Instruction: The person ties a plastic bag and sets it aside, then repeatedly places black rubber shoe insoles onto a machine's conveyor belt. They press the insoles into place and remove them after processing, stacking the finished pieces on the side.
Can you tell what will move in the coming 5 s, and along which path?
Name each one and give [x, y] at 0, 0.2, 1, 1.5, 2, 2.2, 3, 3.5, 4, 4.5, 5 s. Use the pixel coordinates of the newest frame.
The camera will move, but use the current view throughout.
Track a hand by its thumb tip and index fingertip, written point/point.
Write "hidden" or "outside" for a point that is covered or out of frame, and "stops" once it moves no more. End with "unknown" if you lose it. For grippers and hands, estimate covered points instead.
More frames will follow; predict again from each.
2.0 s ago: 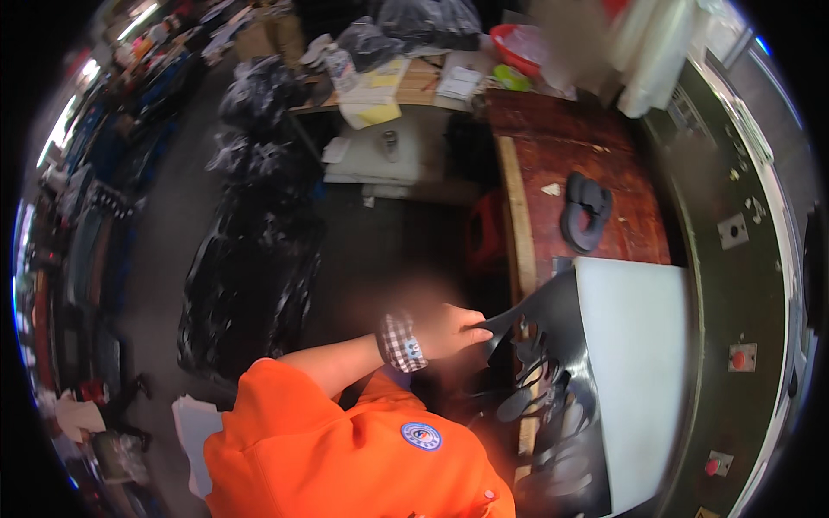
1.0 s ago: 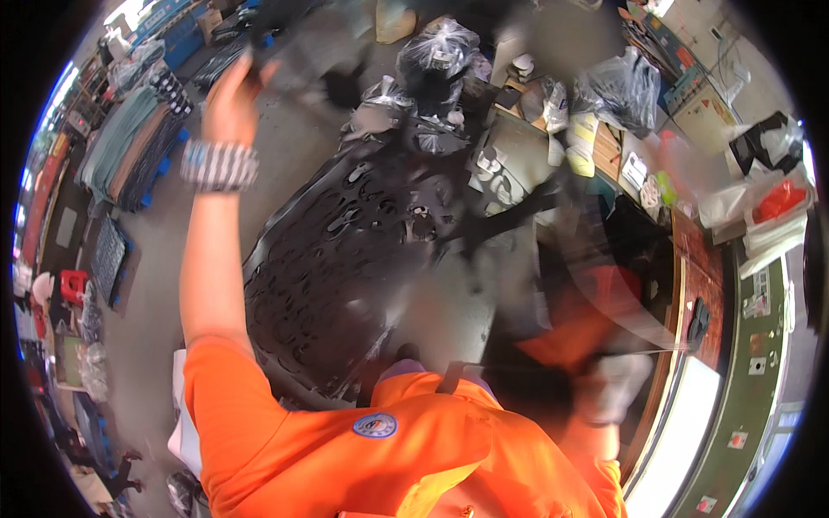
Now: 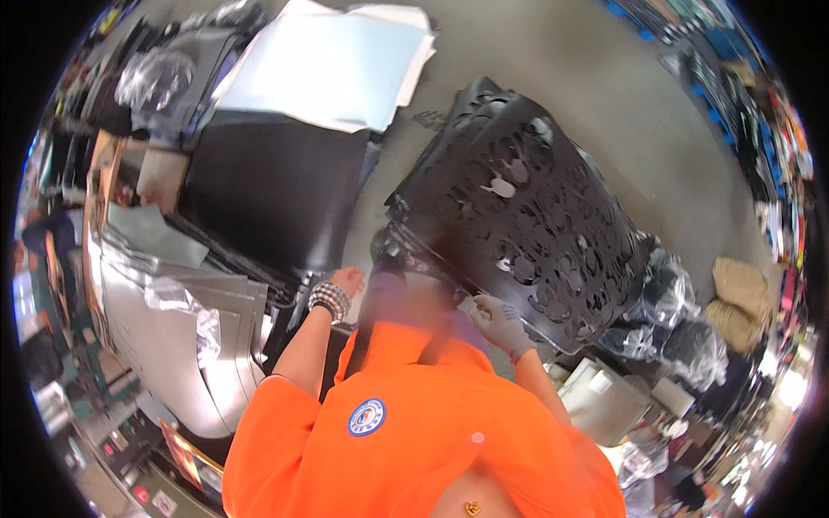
large black rubber sheet: [272, 188] [272, 188] [290, 199] [276, 187] [254, 173] [254, 166] [257, 158] [238, 142] [311, 213] [293, 511] outside
left hand: [359, 273]/[360, 275] [339, 272]/[344, 273] [327, 274]/[335, 290] [314, 265]/[323, 287] [267, 231]/[278, 248] [250, 220]/[261, 235] [211, 181]/[218, 196] [197, 169]/[205, 199] [398, 254]/[405, 297] [326, 470]/[312, 461] outside/[359, 514]
right hand: [470, 311]/[475, 300] [448, 303]/[454, 293] [415, 286]/[423, 287] [411, 277]/[418, 281] [433, 265]/[436, 270] [453, 261]/[456, 265] [474, 281]/[475, 291] [445, 263]/[447, 269] [468, 241]/[466, 228] [326, 461]/[265, 437] outside

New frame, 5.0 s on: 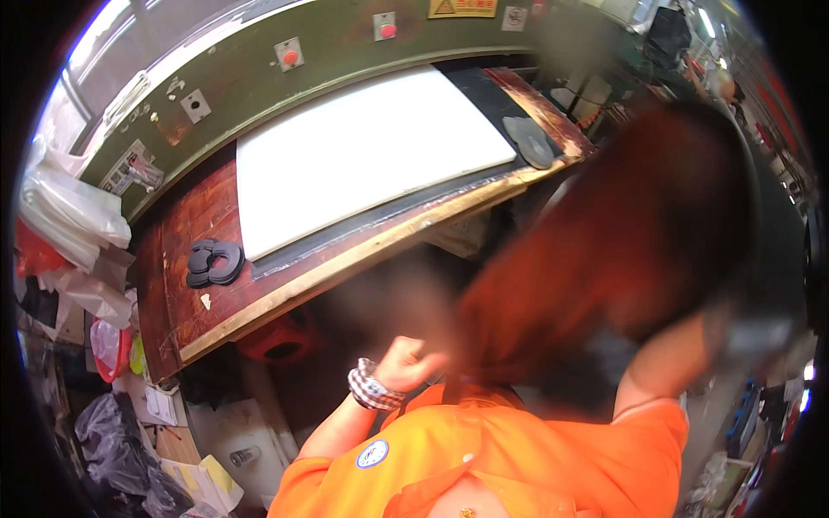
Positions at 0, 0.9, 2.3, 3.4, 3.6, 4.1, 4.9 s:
large black rubber sheet: [609, 246] [367, 149] [341, 106] stops
grey metal cutting die: [528, 140] [528, 140] [309, 165] [305, 125] [305, 125] [303, 149] [334, 110]
wooden sliding press table with white board: [350, 188] [350, 188] [350, 188] [329, 141] [329, 146] [312, 151] [339, 143]
left hand: [446, 361]/[451, 352] [237, 186]/[233, 195] [297, 200]/[276, 181] [290, 167]/[290, 172] [298, 182]/[297, 186] [289, 198]/[284, 184] [302, 181]/[297, 179]
right hand: [704, 211]/[710, 155] [458, 96]/[459, 91] [316, 185]/[315, 151] [379, 117]/[377, 118] [382, 128]/[380, 128] [319, 156]/[320, 130] [391, 45]/[390, 48]

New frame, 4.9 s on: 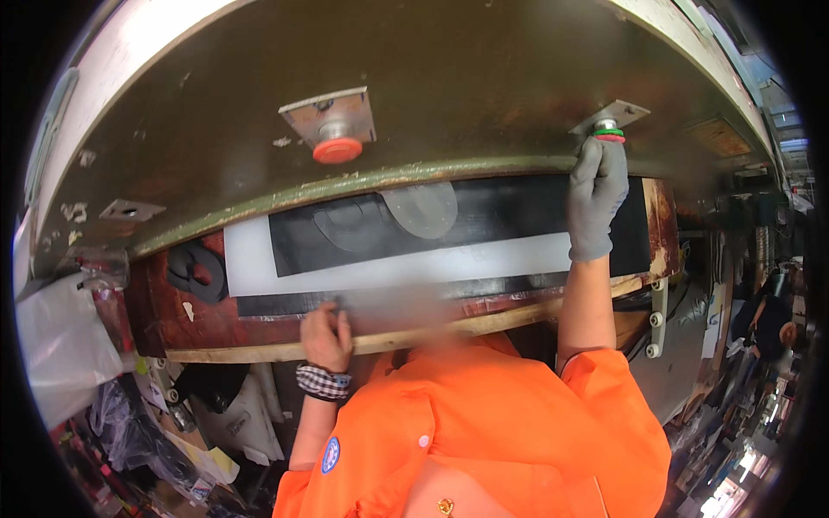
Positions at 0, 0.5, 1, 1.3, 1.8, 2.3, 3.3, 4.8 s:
grey metal cutting die: [421, 208] [421, 208] [421, 208] [414, 265] [481, 243] [490, 182] [479, 254] hidden
wooden sliding press table with white board: [408, 265] [417, 241] [415, 286] [405, 298] [405, 298] [429, 239] [425, 310] [383, 263]
left hand: [340, 309]/[333, 301] [331, 273]/[331, 272] [344, 334]/[345, 332] [344, 338]/[326, 308] [335, 326]/[317, 296] [344, 283]/[343, 274] [329, 326]/[326, 314] [376, 303]/[370, 297]
right hand: [587, 150]/[581, 154] [507, 254]/[505, 248] [454, 278]/[472, 239] [429, 323]/[456, 263] [478, 296]/[512, 251] [555, 151]/[580, 173] [470, 298]/[508, 257] [523, 284]/[522, 271]

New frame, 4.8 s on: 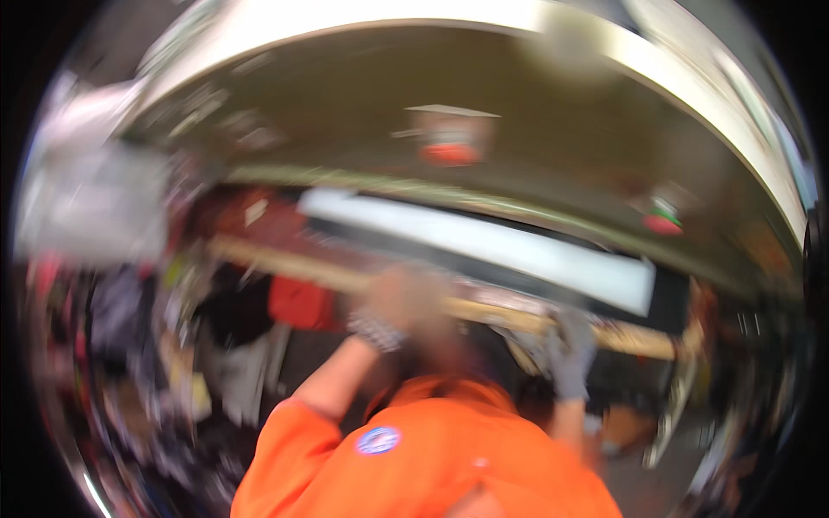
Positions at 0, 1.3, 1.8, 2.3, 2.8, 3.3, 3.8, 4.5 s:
large black rubber sheet: [486, 220] [471, 302] [478, 293] [488, 267] [493, 254] [489, 273] [481, 302] [477, 282]
grey metal cutting die: hidden [592, 365] [409, 232] [434, 193] [434, 193] [434, 193] [402, 233] [493, 228]
wooden sliding press table with white board: [447, 259] [426, 286] [426, 286] [444, 266] [469, 251] [457, 273] [434, 295] [442, 282]
left hand: [429, 290]/[425, 283] [338, 351]/[333, 351] [343, 353]/[341, 352] [347, 279]/[346, 282] [348, 234]/[347, 241] [333, 283]/[334, 290] [342, 338]/[332, 340] [346, 308]/[335, 308]
right hand: [561, 320]/[564, 308] [571, 404]/[610, 378] [411, 278]/[435, 234] [662, 194]/[657, 195] [644, 268]/[651, 272] [639, 347]/[639, 349] [402, 284]/[432, 237] [583, 234]/[597, 220]

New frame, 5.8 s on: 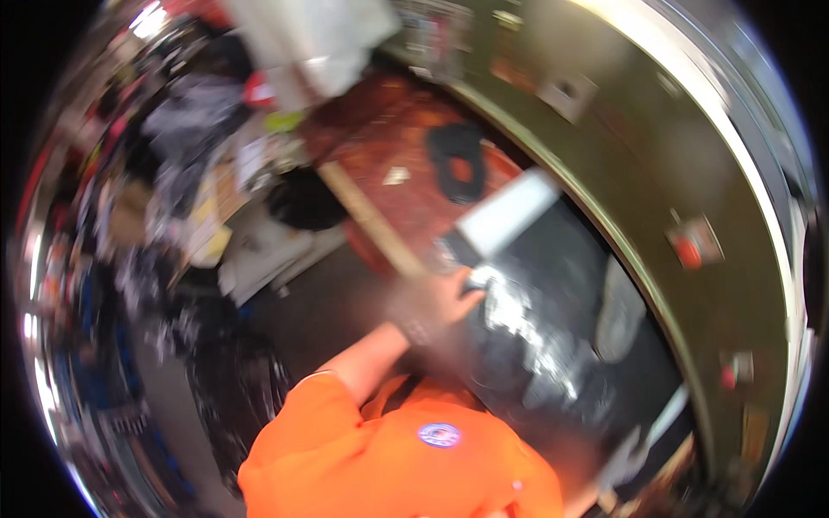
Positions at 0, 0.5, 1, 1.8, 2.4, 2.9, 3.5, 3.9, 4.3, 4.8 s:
large black rubber sheet: [557, 324] [559, 351] [573, 333] [601, 326] [573, 346] [562, 345] [600, 326] [608, 328] [600, 347] [569, 364]
grey metal cutting die: [620, 313] [611, 336] [640, 342] [634, 339] [631, 337] [641, 393] [666, 357] [666, 357] [666, 357] [641, 380]
wooden sliding press table with white board: [512, 272] [564, 346] [581, 332] [589, 326] [571, 344] [560, 345] [579, 328] [589, 327] [606, 355] [557, 358]
left hand: [475, 293]/[462, 281] [416, 303]/[406, 289] [449, 272]/[437, 259] [496, 211]/[482, 216] [443, 270]/[433, 258] [410, 300]/[395, 282] [486, 229]/[472, 217] [491, 210]/[482, 200] [486, 226]/[472, 216] [438, 263]/[431, 249]
right hand: [631, 424]/[642, 422] [590, 375]/[616, 362] [644, 366]/[669, 366] [649, 413]/[648, 420] [605, 363]/[648, 361] [613, 413]/[644, 415] [718, 353]/[719, 355] [670, 398]/[674, 401] [629, 413]/[627, 418] [612, 394]/[645, 397]

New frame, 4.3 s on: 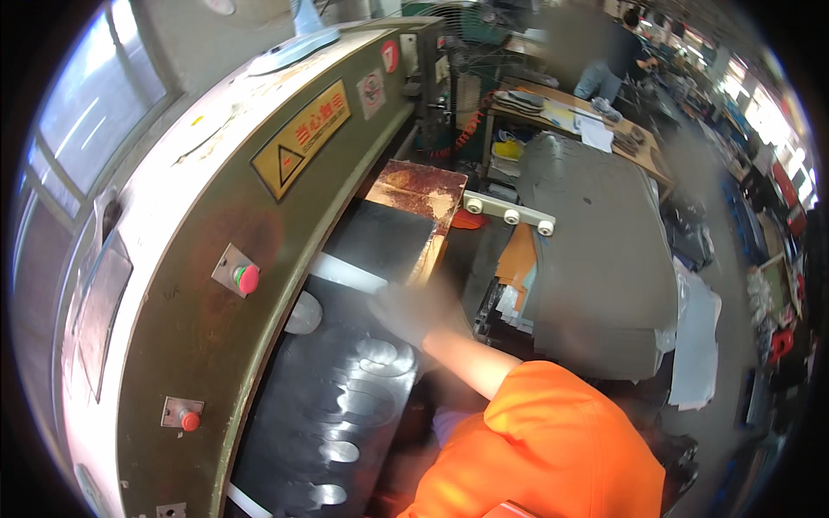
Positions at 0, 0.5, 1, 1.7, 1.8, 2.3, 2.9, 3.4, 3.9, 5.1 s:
large black rubber sheet: [324, 401] [357, 413] [384, 390] [382, 408] [389, 411] [390, 414] [397, 413] [398, 432] [383, 423] [386, 440]
grey metal cutting die: [303, 313] [335, 330] [413, 264] [442, 264] stops
wooden sliding press table with white board: [343, 350] [362, 389] stops
black U-shaped rubber cut pieces: hidden hidden hidden hidden hidden [483, 382] [310, 463] [471, 437] [449, 450] outside
left hand: outside outside outside [418, 455]/[412, 447] [469, 421]/[464, 411] [495, 401]/[486, 387] [318, 474]/[335, 470] [486, 447]/[474, 435] [422, 469]/[437, 464] outside
right hand: [376, 310]/[385, 303] [359, 363]/[347, 317] [420, 296]/[419, 259] [523, 373]/[514, 386] [523, 378]/[507, 389] [513, 387]/[499, 389] [500, 388]/[493, 392] [500, 442]/[490, 446] [477, 436]/[479, 438] [480, 473]/[467, 478]

